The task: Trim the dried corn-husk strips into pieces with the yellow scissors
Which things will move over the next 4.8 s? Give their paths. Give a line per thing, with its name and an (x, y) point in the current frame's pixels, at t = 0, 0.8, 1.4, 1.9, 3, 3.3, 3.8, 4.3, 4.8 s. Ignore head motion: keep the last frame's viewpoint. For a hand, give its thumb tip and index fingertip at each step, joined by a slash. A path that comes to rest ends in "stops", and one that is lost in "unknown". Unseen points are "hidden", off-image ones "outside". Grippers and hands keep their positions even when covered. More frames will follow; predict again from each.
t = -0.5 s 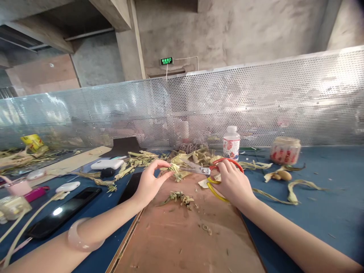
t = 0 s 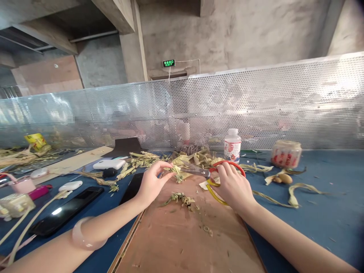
scissors with yellow and red handles: (207, 174) (204, 176) (205, 171) (209, 168) (204, 176) (211, 172) (202, 179) (208, 181) (214, 185)
small bunch of dried corn husk: (177, 171) (177, 172) (179, 162) (193, 148) (178, 176) (173, 168) (167, 163) (162, 163) (167, 166)
left hand: (174, 173)/(172, 169) (174, 174)/(173, 171) (168, 172)/(170, 160) (174, 177)/(179, 176) (176, 179)/(178, 181) (172, 170)/(174, 172) (170, 169)/(171, 167) (169, 167)/(169, 164) (173, 172)/(175, 168)
right hand: (214, 177)/(217, 174) (209, 184)/(213, 177) (209, 181)/(211, 172) (208, 176)/(211, 177) (211, 183)/(213, 174) (217, 177)/(219, 170) (211, 183)/(212, 178) (214, 186)/(221, 180) (218, 187)/(224, 183)

